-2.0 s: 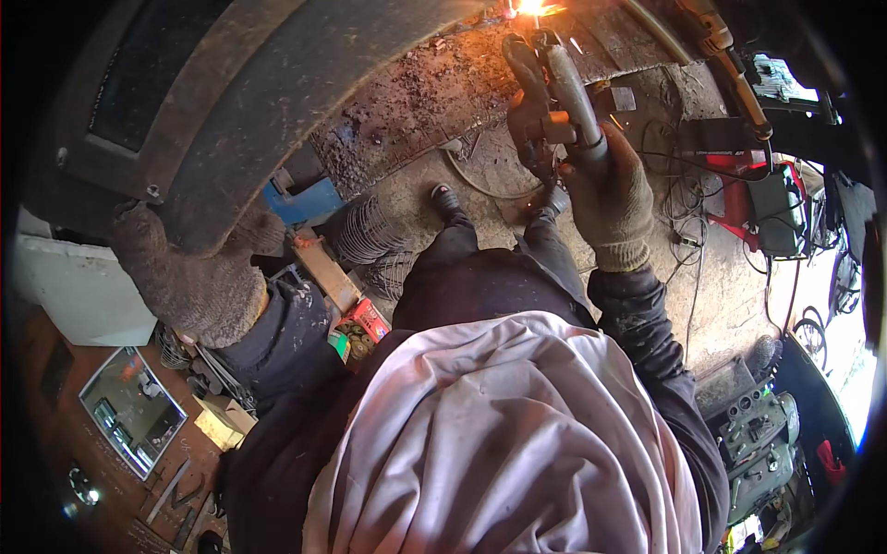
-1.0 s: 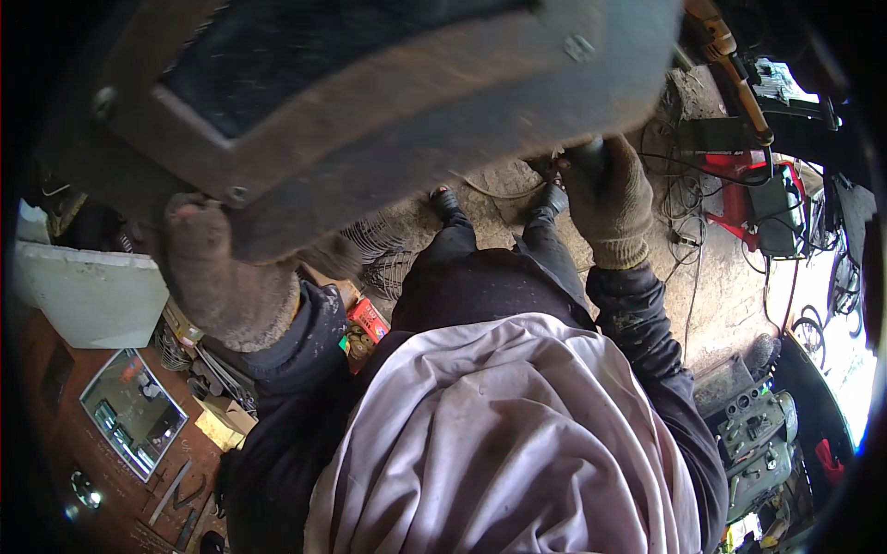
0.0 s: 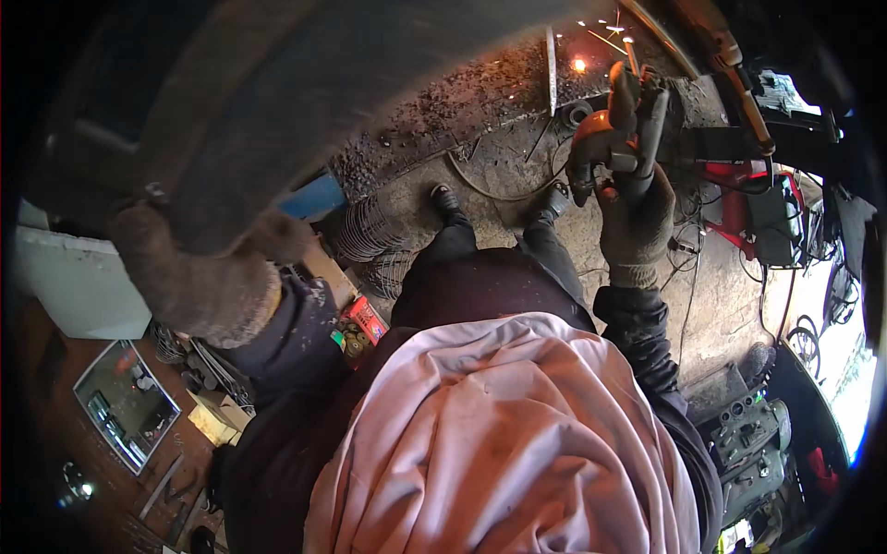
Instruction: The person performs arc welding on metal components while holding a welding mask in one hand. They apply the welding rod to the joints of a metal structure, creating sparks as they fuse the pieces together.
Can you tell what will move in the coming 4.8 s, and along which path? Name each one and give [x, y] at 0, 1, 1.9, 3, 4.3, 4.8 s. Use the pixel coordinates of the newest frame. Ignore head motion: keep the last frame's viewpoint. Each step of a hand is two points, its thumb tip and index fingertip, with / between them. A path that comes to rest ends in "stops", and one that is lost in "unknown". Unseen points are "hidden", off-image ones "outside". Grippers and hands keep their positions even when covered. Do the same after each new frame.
handheld welding mask: [222, 76] [236, 59] [223, 14] [183, 71] [198, 46] [213, 61]
electrode holder clamp: [631, 132] [573, 109] [607, 122] [596, 122] [578, 126] [574, 100]
left hand: [166, 235]/[174, 182] [198, 201]/[144, 170] [256, 156]/[144, 167] [161, 247]/[136, 230] [155, 249]/[130, 216] [152, 239]/[155, 209]
right hand: [602, 181]/[630, 149] [575, 175]/[613, 136] [603, 182]/[635, 145] [597, 181]/[627, 142] [597, 176]/[620, 136] [592, 158]/[624, 117]

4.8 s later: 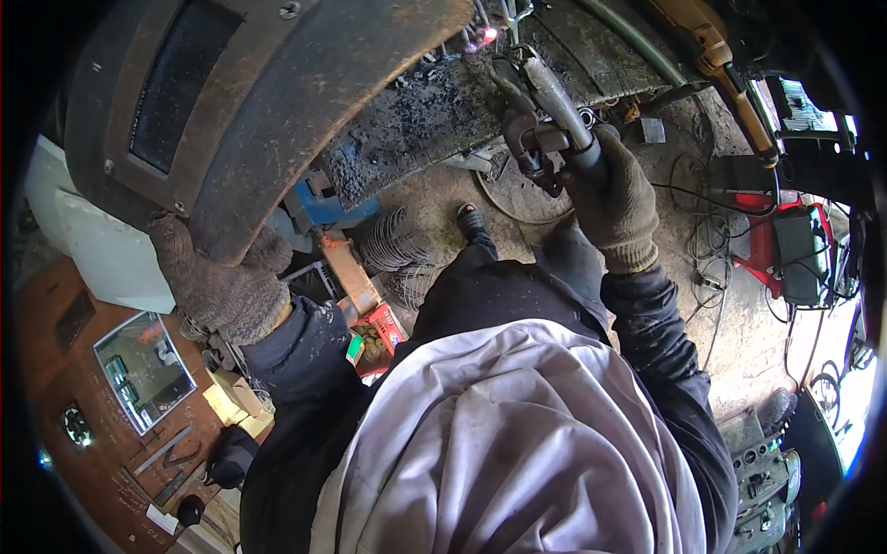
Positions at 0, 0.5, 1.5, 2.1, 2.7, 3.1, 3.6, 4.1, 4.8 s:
handheld welding mask: [229, 90] [316, 90] [457, 109] [447, 113] [449, 114] [457, 112] [207, 97] [196, 106] [204, 128]
electrode holder clamp: [552, 118] [570, 136] hidden hidden hidden hidden [634, 115] [614, 135] [554, 147]
left hand: [176, 217]/[184, 196] [203, 221]/[214, 178] [323, 232]/[312, 198] [261, 247]/[251, 188] [263, 237]/[246, 186] [288, 230]/[306, 200] [190, 206]/[166, 185] [200, 201]/[161, 193] [183, 241]/[168, 201]
right hand: [571, 175]/[603, 132] [571, 168]/[600, 124] [580, 179]/[590, 155] [583, 179]/[593, 156] [583, 184]/[600, 157] [586, 177]/[604, 153] [615, 172]/[644, 147] [593, 199]/[628, 172] [554, 211]/[586, 171]

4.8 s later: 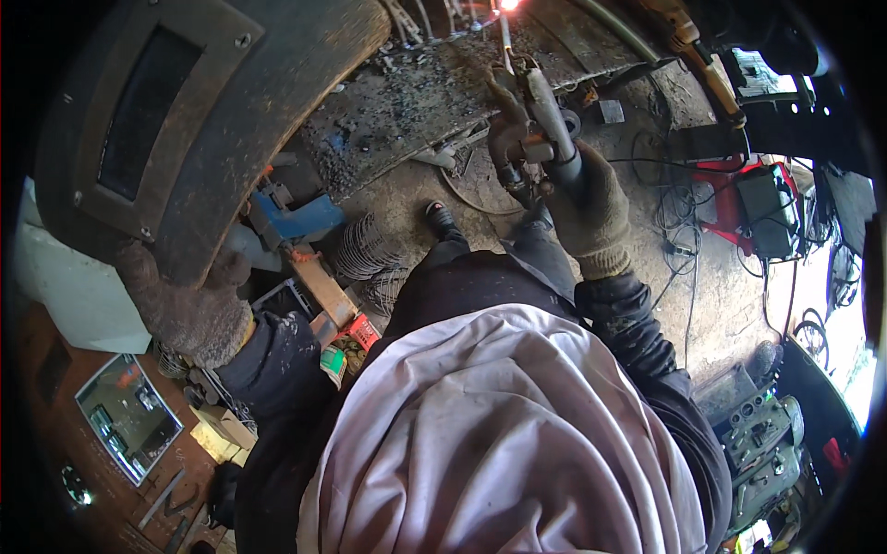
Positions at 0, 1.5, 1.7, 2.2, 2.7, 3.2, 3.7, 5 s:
handheld welding mask: [180, 118] [227, 39] [231, 34] [311, 33] [483, 55] [476, 64] [460, 61] [262, 49]
electrode holder clamp: [541, 125] [556, 71] [553, 68] [573, 84] hidden hidden hidden [560, 67]
left hand: [160, 250]/[137, 211] [249, 172]/[163, 180] [221, 160]/[160, 174] [202, 160]/[179, 134] [277, 191]/[241, 140] [262, 183]/[242, 144] [273, 206]/[248, 158] [203, 190]/[147, 179]
right hand: [547, 187]/[575, 145] [593, 122]/[609, 80] [590, 123]/[609, 82] [581, 121]/[594, 78] [593, 133]/[595, 112] [591, 139]/[592, 114] [589, 135]/[596, 108] [586, 118]/[607, 76]

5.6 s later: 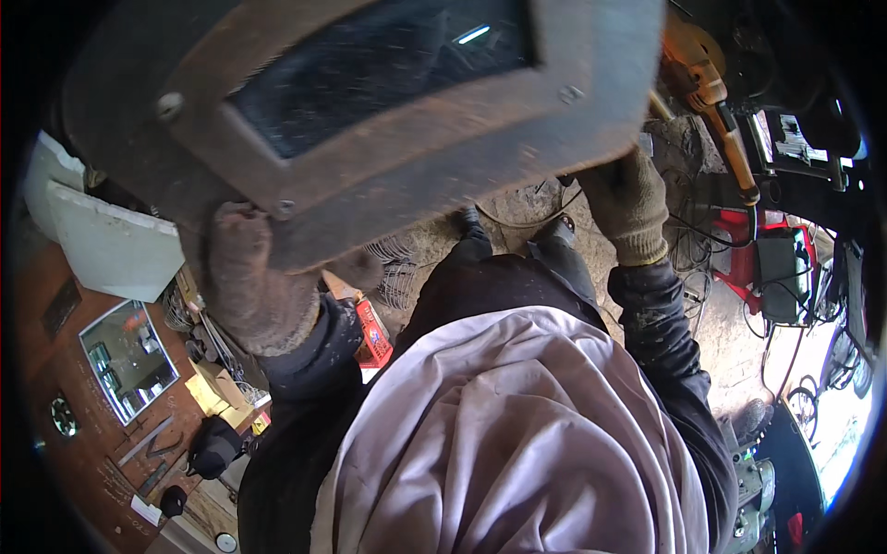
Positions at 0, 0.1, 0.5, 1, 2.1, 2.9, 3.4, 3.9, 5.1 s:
handheld welding mask: [367, 100] [413, 105] [466, 122] [482, 131] [387, 113] [223, 99] [222, 100] [321, 39] [627, 442]
electrode holder clamp: hidden hidden hidden hidden [600, 198] [648, 161] [657, 173] [665, 204] hidden
left hand: [224, 228]/[214, 180] [239, 231]/[227, 179] [281, 230]/[258, 176] [241, 253]/[263, 207] [243, 241]/[241, 188] [151, 246]/[171, 190] [181, 248]/[175, 200] [237, 189]/[222, 138] [578, 373]/[613, 350]
right hand: [583, 166]/[604, 134] [587, 168]/[602, 143] [591, 178]/[608, 158] [594, 184]/[613, 153] [613, 185]/[634, 150] [644, 214]/[640, 181] [645, 218]/[635, 191] [685, 242]/[635, 224] [625, 376]/[620, 337]

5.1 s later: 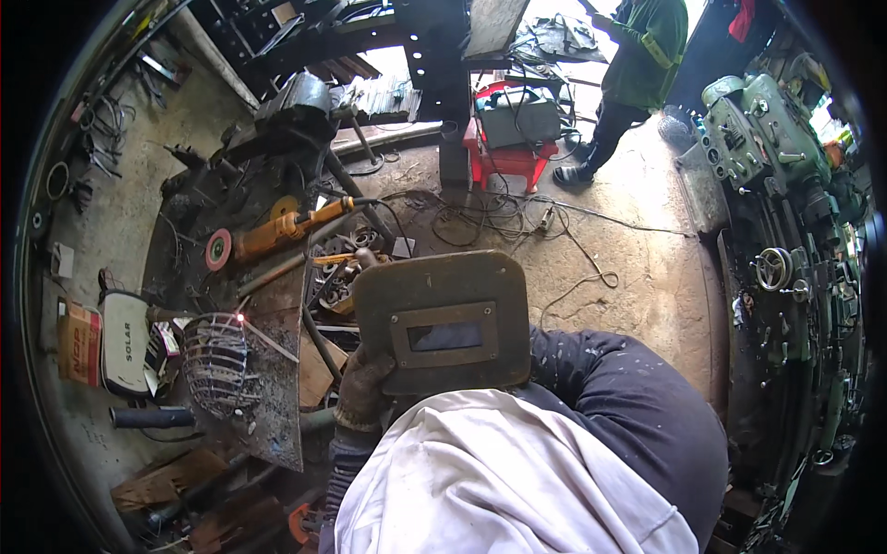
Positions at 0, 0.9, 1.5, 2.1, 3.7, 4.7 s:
handheld welding mask: [443, 325] [256, 483] [277, 469] [281, 450] stops
electrode holder clamp: hidden [326, 290] [457, 291] [502, 251] [525, 117] [435, 67]
left hand: [388, 361]/[395, 331] [283, 523]/[276, 514] [304, 503]/[302, 493] [297, 482]/[295, 476] [361, 203]/[357, 206] [121, 90]/[111, 103]
right hand: [454, 318]/[434, 318] [360, 328]/[345, 280] [463, 322]/[459, 307] [499, 289]/[500, 272] [516, 135]/[508, 134] [441, 79]/[435, 79]

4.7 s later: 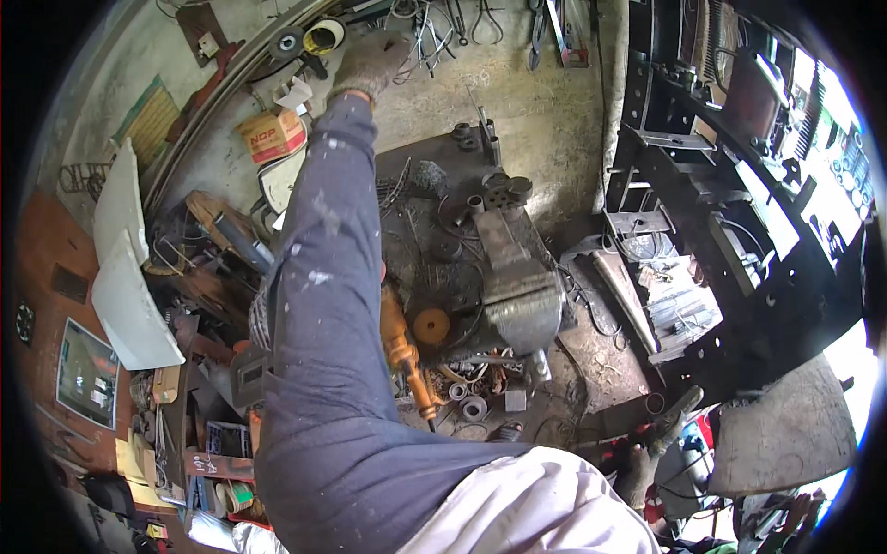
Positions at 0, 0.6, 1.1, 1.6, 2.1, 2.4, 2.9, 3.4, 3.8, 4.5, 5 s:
electrode holder clamp: [665, 427] [662, 399] [662, 434] [582, 497] [367, 516] [350, 513] [374, 500] [330, 471] [299, 454] [302, 443] [306, 448]
long welding rod: hidden hidden hidden [481, 499] [388, 485] [359, 506] [305, 464] [277, 430] [254, 406] [264, 387] [294, 361]
left hand: [414, 43]/[403, 41] outside [298, 226]/[314, 212] [413, 507]/[420, 498] [356, 522]/[360, 499] [341, 513]/[351, 502] [285, 470]/[289, 457] [266, 432]/[269, 423] [246, 408]/[250, 400] [238, 424]/[234, 417] [238, 385]/[248, 380]
right hand: [639, 449]/[654, 427] [638, 412]/[654, 394] [643, 463]/[660, 418] [574, 542]/[578, 464] [346, 551]/[379, 488] outside/[365, 501] [357, 544]/[390, 490] [310, 512]/[336, 478] [276, 486]/[306, 461] [282, 474]/[311, 450] [281, 469]/[328, 448]

